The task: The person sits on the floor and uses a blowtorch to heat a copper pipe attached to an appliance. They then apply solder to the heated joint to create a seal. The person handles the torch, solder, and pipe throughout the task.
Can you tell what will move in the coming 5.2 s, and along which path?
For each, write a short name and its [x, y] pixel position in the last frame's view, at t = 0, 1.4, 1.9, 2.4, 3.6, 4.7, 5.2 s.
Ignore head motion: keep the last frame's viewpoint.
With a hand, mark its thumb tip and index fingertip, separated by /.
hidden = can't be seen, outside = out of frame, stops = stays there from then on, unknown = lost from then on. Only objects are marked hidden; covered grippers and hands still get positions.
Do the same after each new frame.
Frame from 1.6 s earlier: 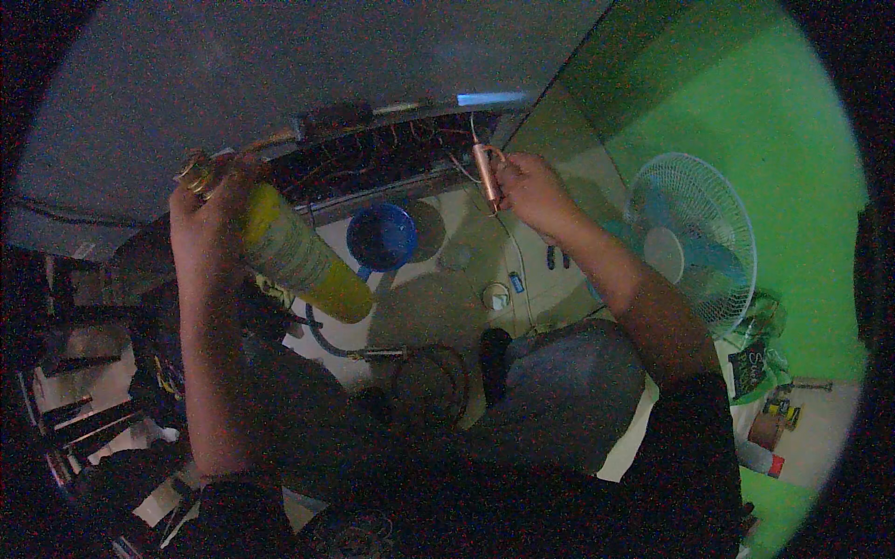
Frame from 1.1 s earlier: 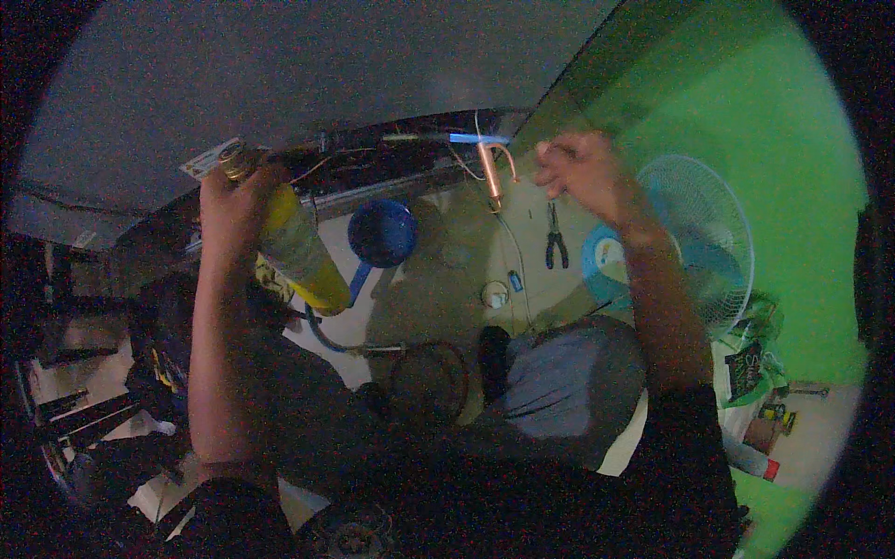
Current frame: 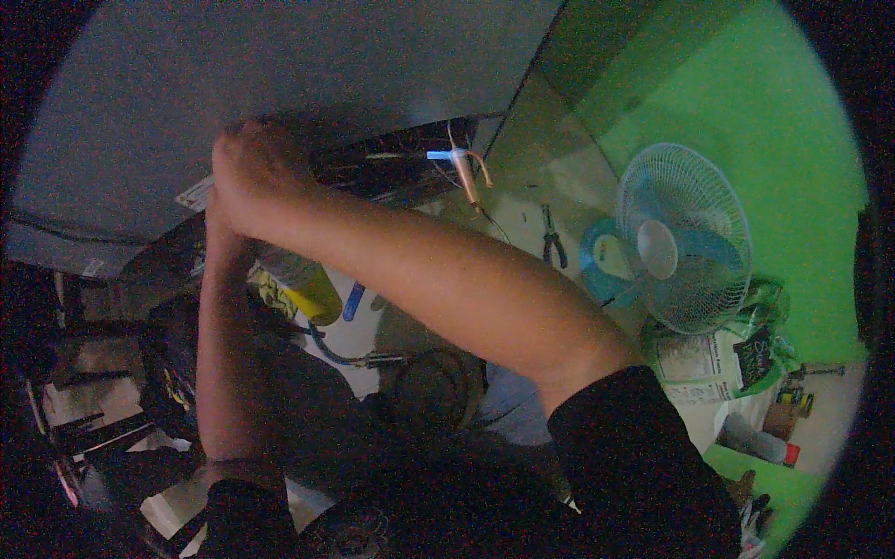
blowtorch with yellow gas cylinder: [287, 266] [283, 252] [256, 252] [276, 263] [292, 251] [297, 239] [297, 240]
long thin copper brazing rod: hidden hidden hidden hidden [514, 252] [579, 153] [578, 155]
left hand: [262, 182]/[262, 178] [260, 191]/[257, 182] [217, 188]/[219, 184] [246, 197]/[248, 192] [274, 194]/[273, 183] [285, 185]/[287, 180] [287, 186]/[289, 182]
right hand: [227, 181]/[234, 167] [543, 189]/[538, 176] [543, 330]/[545, 324] [494, 330]/[501, 321] [505, 240]/[504, 240] [524, 148]/[546, 140] [531, 147]/[554, 141]

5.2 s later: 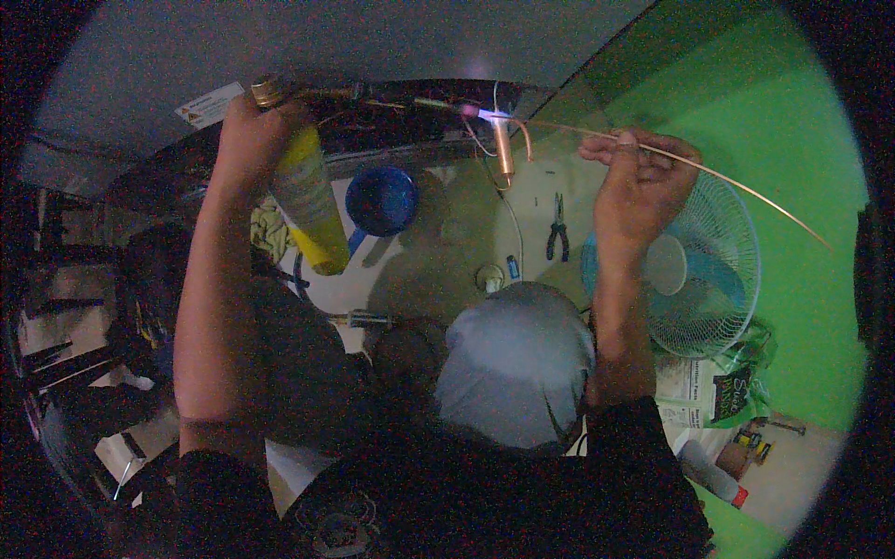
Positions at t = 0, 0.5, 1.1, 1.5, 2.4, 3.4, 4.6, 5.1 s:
long thin copper brazing rod: [674, 157] [675, 155] [667, 150] [664, 147] [661, 239] [505, 256] [514, 242] [679, 230]
right hand: [625, 131]/[650, 132] [627, 129]/[653, 132] [614, 128]/[640, 127] [607, 126]/[633, 126] [640, 191]/[652, 166] [479, 233]/[478, 230] [488, 233]/[485, 227] [656, 204]/[667, 205]

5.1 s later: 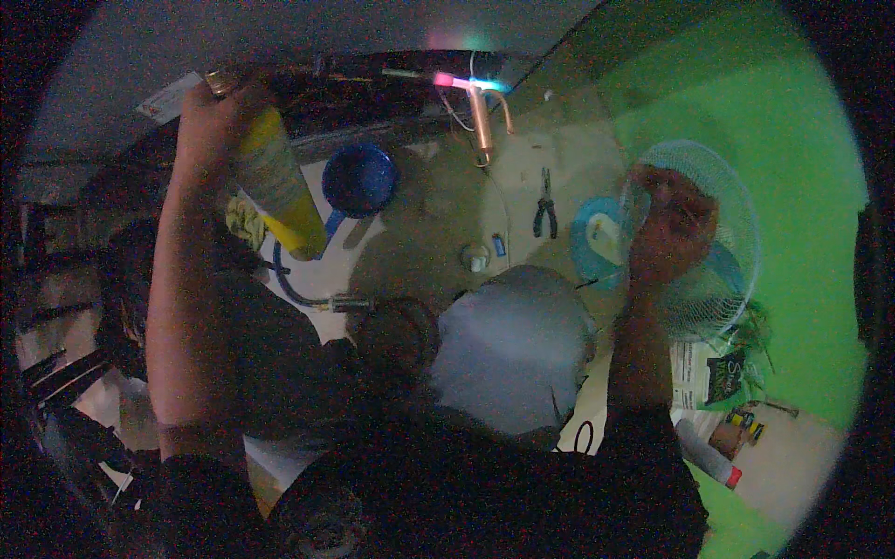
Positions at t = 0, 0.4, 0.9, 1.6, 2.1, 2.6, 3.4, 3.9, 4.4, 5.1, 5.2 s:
long thin copper brazing rod: [674, 212] [636, 188] [625, 198] [603, 223] [599, 226] [626, 212] [583, 230] [616, 212] [604, 215] [545, 228] [535, 227]
left hand: [262, 83]/[263, 86] [264, 90]/[263, 87] [272, 86]/[273, 82] [278, 86]/[275, 85] [278, 82]/[275, 87] [278, 81]/[275, 83] [279, 83]/[273, 85] [281, 82]/[277, 81] [280, 83]/[276, 83] stops
right hand: [649, 183]/[661, 185] [588, 144]/[605, 141] [575, 149]/[591, 150] [557, 159]/[568, 161] [553, 162]/[565, 162] [569, 149]/[585, 149] [542, 163]/[553, 163] [564, 152]/[576, 153] [556, 154]/[570, 155] [526, 217]/[526, 210] [517, 217]/[516, 210]

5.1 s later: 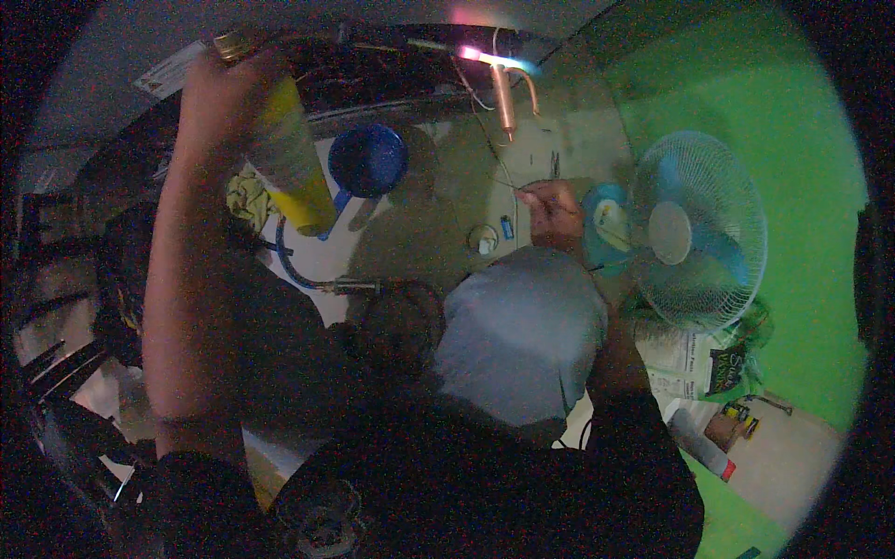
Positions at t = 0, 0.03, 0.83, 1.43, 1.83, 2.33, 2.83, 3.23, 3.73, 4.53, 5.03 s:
long thin copper brazing rod: [555, 208] [545, 207] [500, 206] [528, 213] [686, 209] [629, 209] [622, 215] [618, 216] [630, 218] [662, 157] [664, 150]
right hand: [536, 196]/[536, 189] [526, 196]/[526, 190] [477, 192]/[475, 187] [511, 199]/[512, 195] [661, 182]/[669, 187] [590, 148]/[607, 154] [583, 154]/[596, 151] [573, 157]/[588, 155] [587, 154]/[600, 150] [628, 124]/[635, 125] [629, 120]/[639, 120]

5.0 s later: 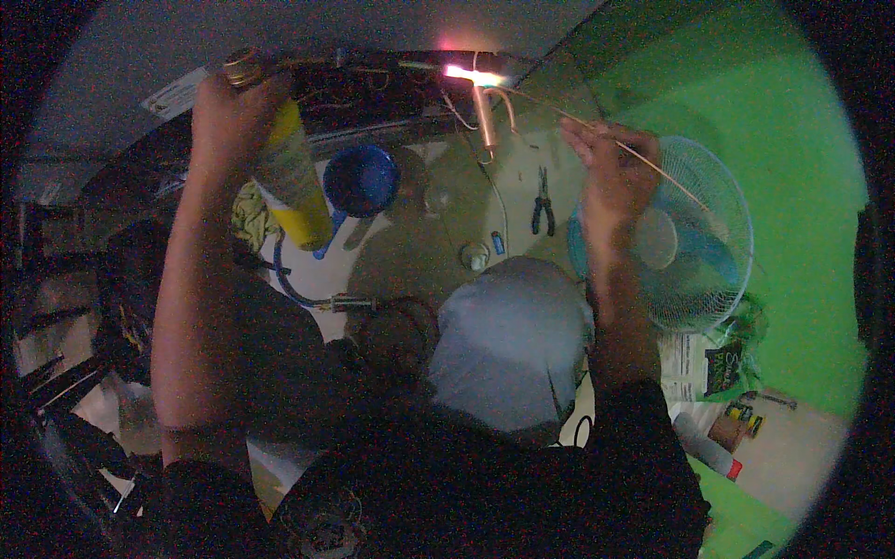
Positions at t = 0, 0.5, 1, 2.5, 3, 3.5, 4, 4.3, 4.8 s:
blowtorch with yellow gas cylinder: [284, 157] [284, 155] [285, 155] [293, 160] [297, 188] [301, 212] [298, 187] stops
long thin copper brazing rod: [638, 155] [639, 154] [648, 163] [703, 175] [694, 154] [686, 136] [678, 120] [664, 167] [645, 196]
left hand: [281, 79]/[277, 84] [281, 75]/[275, 82] [281, 78]/[277, 78] [303, 75]/[296, 74] [302, 90]/[300, 89] [294, 109]/[285, 114] [301, 117]/[292, 109] stops
right hand: [602, 129]/[611, 128] [593, 121]/[603, 121] [597, 124]/[609, 123] [612, 112]/[624, 105] [236, 117]/[280, 85] [237, 132]/[271, 107] [648, 103]/[633, 99] [632, 149]/[621, 137] [632, 179]/[628, 163]

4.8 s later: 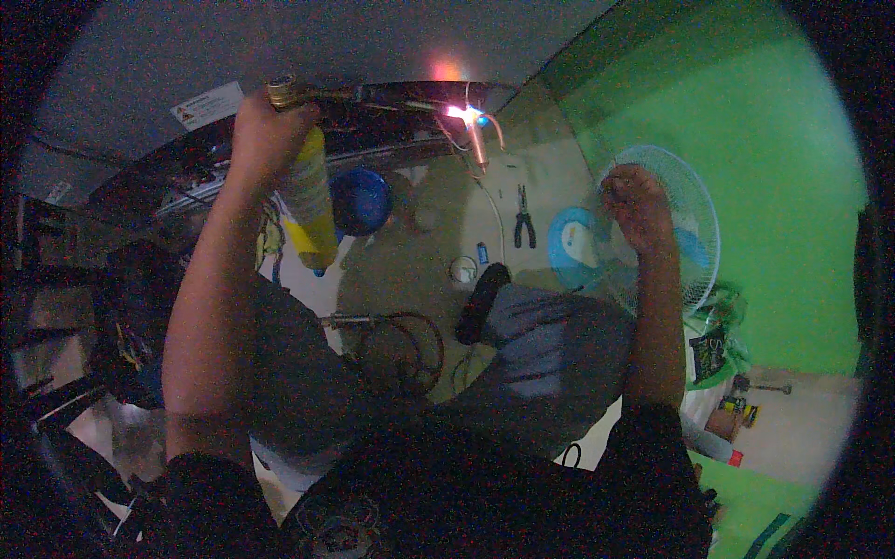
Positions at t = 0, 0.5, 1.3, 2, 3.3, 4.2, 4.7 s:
long thin copper brazing rod: [632, 193] [635, 185] [612, 154] [610, 154] [607, 148] [598, 130] [599, 130]
right hand: [620, 177]/[614, 164] [622, 178]/[620, 170] [604, 156]/[600, 146] [603, 155]/[598, 147] [604, 152]/[597, 142] [589, 128]/[582, 120] [590, 127]/[582, 119]

